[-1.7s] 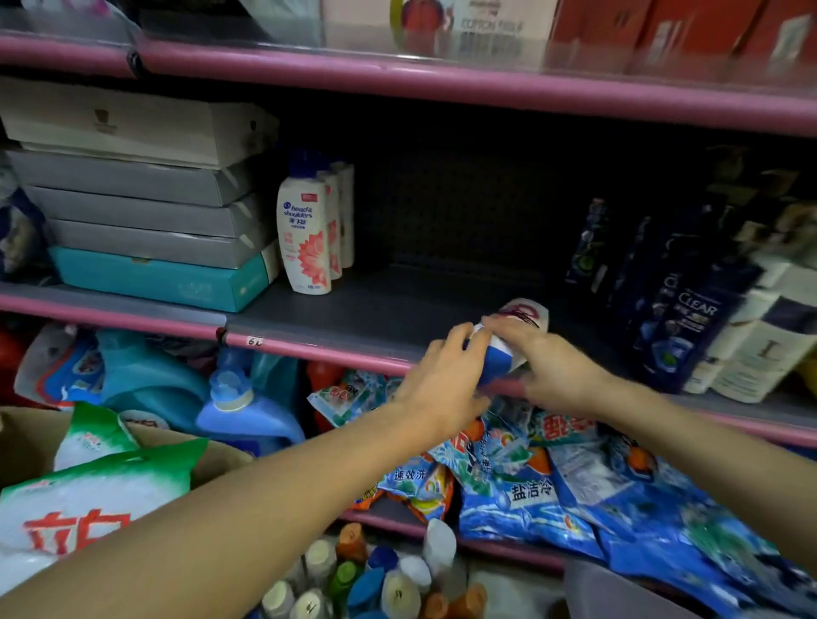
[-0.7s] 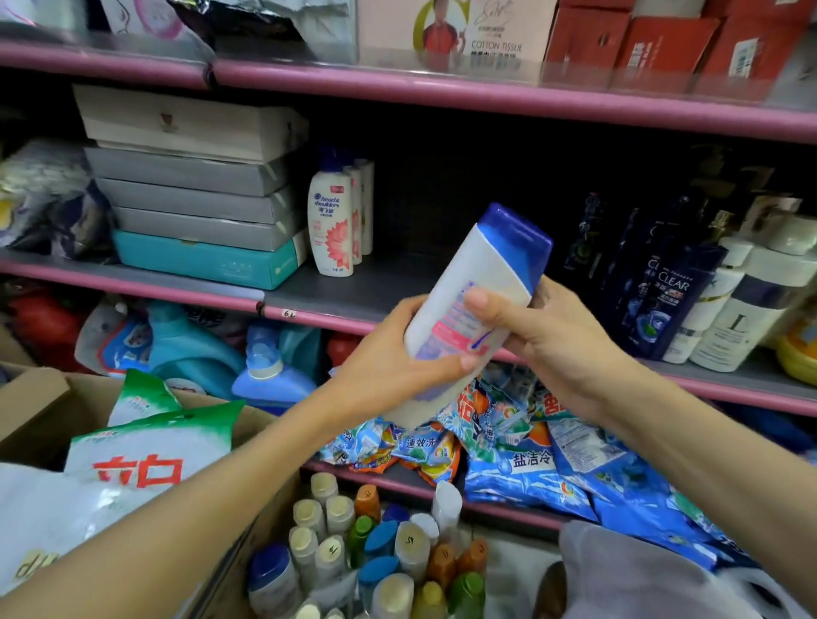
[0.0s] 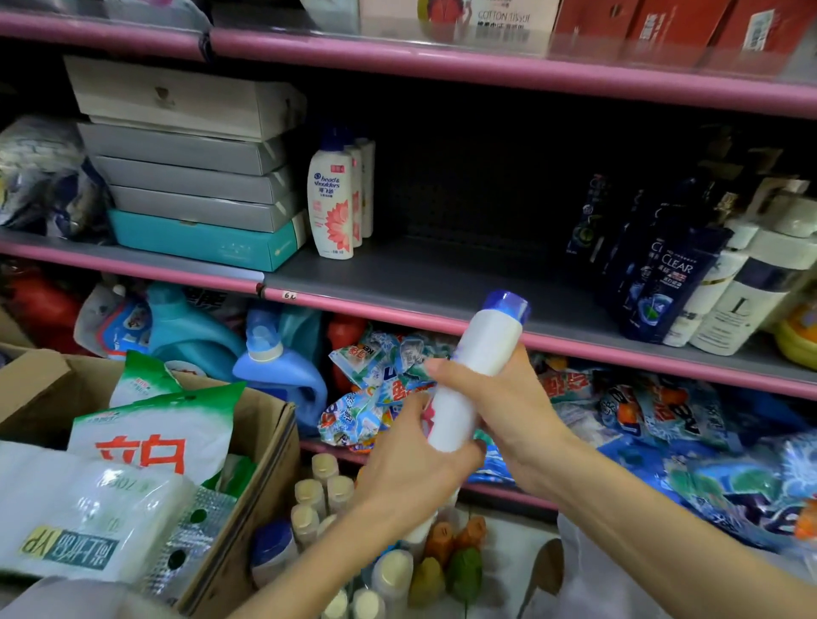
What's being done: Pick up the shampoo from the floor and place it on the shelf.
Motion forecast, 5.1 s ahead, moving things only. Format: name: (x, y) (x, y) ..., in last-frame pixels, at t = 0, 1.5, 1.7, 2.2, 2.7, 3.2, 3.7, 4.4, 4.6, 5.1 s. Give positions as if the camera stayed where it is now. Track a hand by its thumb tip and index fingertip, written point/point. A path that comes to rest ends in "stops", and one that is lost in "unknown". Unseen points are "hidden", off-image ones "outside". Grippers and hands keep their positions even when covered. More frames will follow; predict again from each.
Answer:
white Head & Shoulders bottle with blue cap: (470, 383) (324, 173) (315, 191) (312, 199) (313, 199) (311, 199) (313, 196) (308, 190) stops
white Head & Shoulders bottle with blue cap: (273, 553) (273, 553) (273, 553) (273, 553) (273, 553) (273, 553) (273, 553) (273, 553) (273, 553) (282, 534)
left hand: (484, 447)/(456, 408) (366, 222)/(314, 202) (351, 226)/(305, 212) (343, 228)/(301, 224) (326, 245)/(302, 241) (325, 246)/(298, 240) (332, 249)/(302, 243) (331, 363)/(330, 348) (323, 459)/(323, 445) (286, 555)/(281, 515)
right hand: (423, 368)/(457, 346) (302, 137)/(331, 110) (294, 151)/(318, 130) (333, 217)/(330, 225) (313, 241)/(323, 227) (314, 239)/(319, 223) (317, 240)/(323, 224) (345, 345)/(344, 324) (367, 418)/(362, 407) (376, 561)/(374, 536)

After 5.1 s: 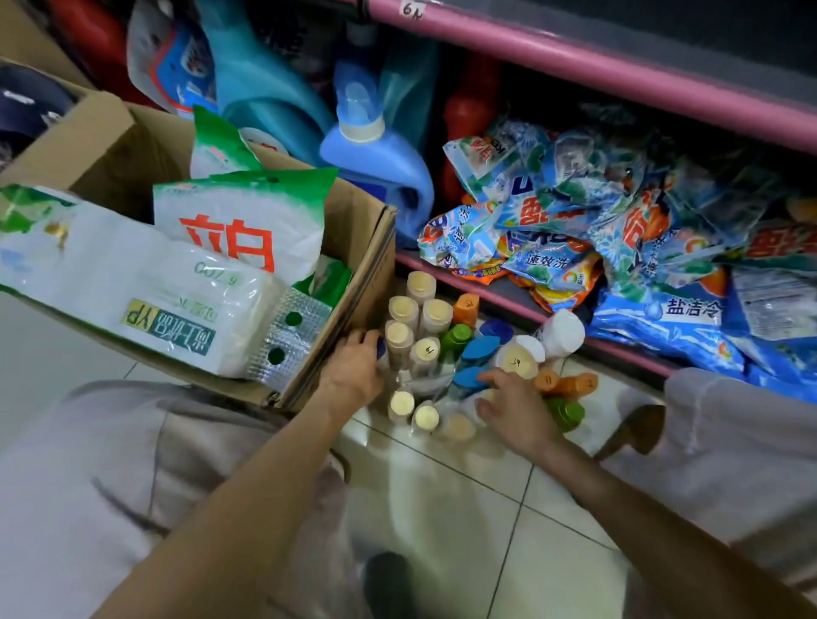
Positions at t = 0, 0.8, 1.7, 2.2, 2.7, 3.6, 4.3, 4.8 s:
white Head & Shoulders bottle with blue cap: (378, 350) (370, 368) (653, 58) hidden hidden outside outside outside
large white Pantene bottle with teal label: (477, 407) (487, 410) outside outside outside stops
left hand: (381, 368)/(376, 329) (375, 381)/(363, 353) outside unknown
right hand: (476, 399)/(475, 372) (496, 421)/(492, 381) outside outside (719, 138)/(711, 49) outside outside outside

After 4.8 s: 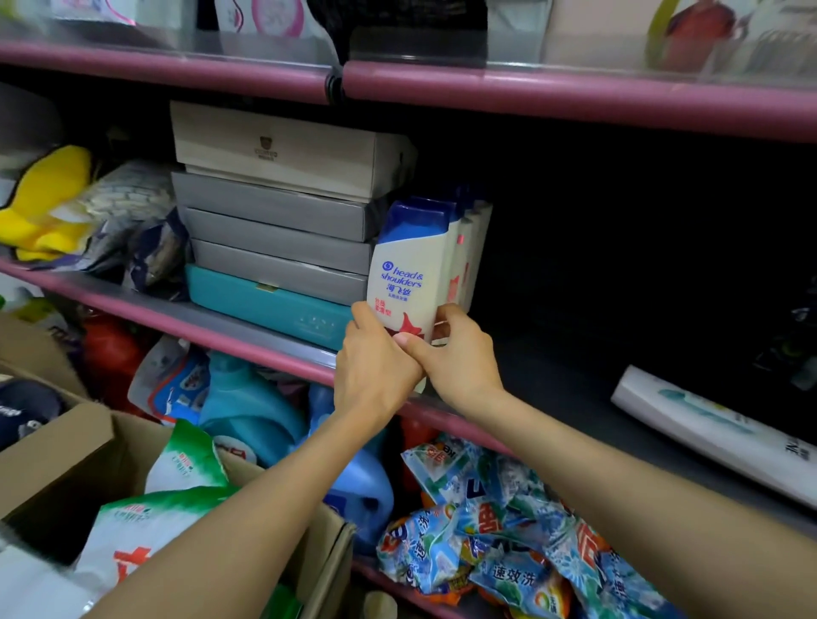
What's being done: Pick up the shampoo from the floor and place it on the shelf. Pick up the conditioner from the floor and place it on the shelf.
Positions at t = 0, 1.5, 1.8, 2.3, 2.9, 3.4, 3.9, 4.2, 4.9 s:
white Head & Shoulders bottle with blue cap: (407, 283) (395, 299) stops
small white Pantene bottle with teal label: outside outside outside outside outside outside (530, 578) outside outside
white Pantene bottle with yellow label: outside outside outside outside outside outside (748, 497) (740, 475) (762, 487)
left hand: (409, 338)/(379, 320) (776, 503)/(763, 456) outside outside outside outside (468, 544)/(457, 510) (529, 555)/(529, 509) (629, 501)/(680, 479)
right hand: (397, 336)/(419, 319) (791, 506)/(767, 463) outside outside outside outside outside/(809, 503) (766, 502)/(736, 494) outside

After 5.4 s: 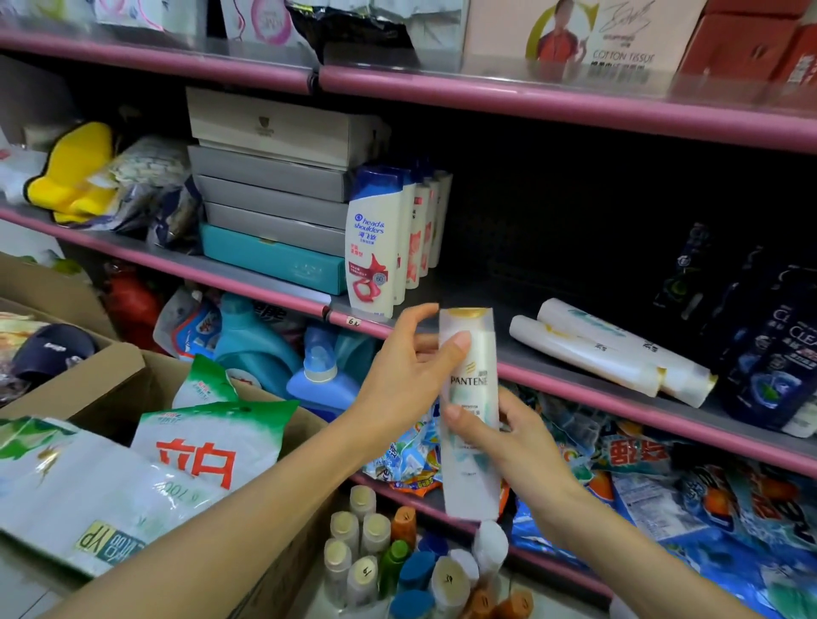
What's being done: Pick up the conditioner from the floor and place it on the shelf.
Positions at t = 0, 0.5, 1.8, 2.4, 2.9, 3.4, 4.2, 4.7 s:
small white Pantene bottle with teal label: (468, 411) (438, 257) (418, 264) stops
white Pantene bottle with yellow label: (586, 355) (586, 355) (586, 355) (588, 349) (581, 343) (551, 374) (522, 363) (521, 279)
left hand: (463, 334)/(449, 303) (434, 317)/(412, 297) (472, 320)/(443, 303) (614, 399)/(607, 337) (601, 378)/(603, 314) (597, 363)/(609, 347) (568, 296)/(570, 285) (428, 207)/(444, 190)
right hand: (447, 408)/(448, 390) (415, 268)/(436, 245) (439, 291)/(469, 270) (609, 380)/(627, 345) (607, 328)/(616, 357) (621, 266)/(589, 327) (505, 404)/(496, 372) (491, 306)/(502, 290)

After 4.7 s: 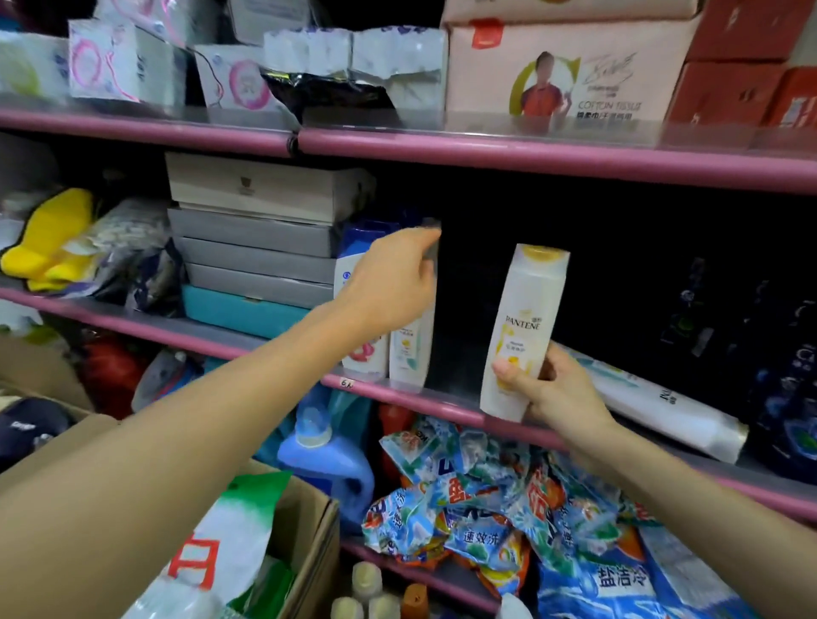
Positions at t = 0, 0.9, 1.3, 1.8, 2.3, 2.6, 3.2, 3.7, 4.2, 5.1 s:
white Pantene bottle with yellow label: (523, 332) (446, 303) (439, 293) stops
white Pantene bottle with yellow label and marked cap: hidden hidden hidden hidden hidden outside outside outside outside (588, 474)
left hand: (419, 263)/(435, 243) (394, 289)/(439, 241) (396, 299)/(433, 254) (400, 296)/(434, 251) (426, 314)/(445, 285) (407, 450)/(420, 446) outside outside outside (355, 585)/(359, 569)
right hand: (494, 364)/(504, 342) (420, 362)/(428, 341) (420, 353)/(420, 340) (420, 357)/(421, 341) (434, 363)/(446, 337) (442, 452)/(443, 417) outside outside outside (673, 490)/(661, 488)

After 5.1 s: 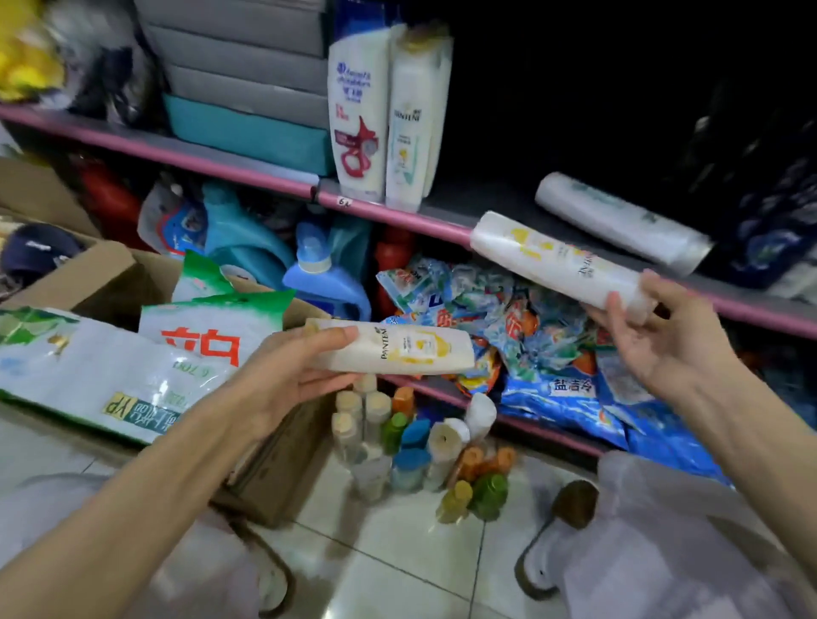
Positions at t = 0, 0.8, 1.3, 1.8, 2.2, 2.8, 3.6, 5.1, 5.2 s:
white Pantene bottle with yellow label: (391, 347) (508, 278) (501, 282) (501, 295) (478, 259) (517, 70) (457, 80) (446, 70) (446, 71)
white Pantene bottle with yellow label and marked cap: (562, 267) (586, 219) stops
left hand: (355, 336)/(358, 332) (484, 198)/(482, 214) (468, 171)/(494, 181) (485, 236)/(498, 195) (474, 211)/(485, 164) (432, 61)/(416, 31) (433, 167)/(385, 140) (426, 195)/(387, 182) (427, 194)/(386, 181)
right hand: (633, 277)/(623, 278) (453, 325)/(452, 302) (445, 337)/(444, 306) (454, 334)/(450, 311) (456, 321)/(457, 291) (482, 167)/(504, 145) (434, 162)/(445, 148) (418, 188)/(420, 167) (416, 188)/(417, 166)

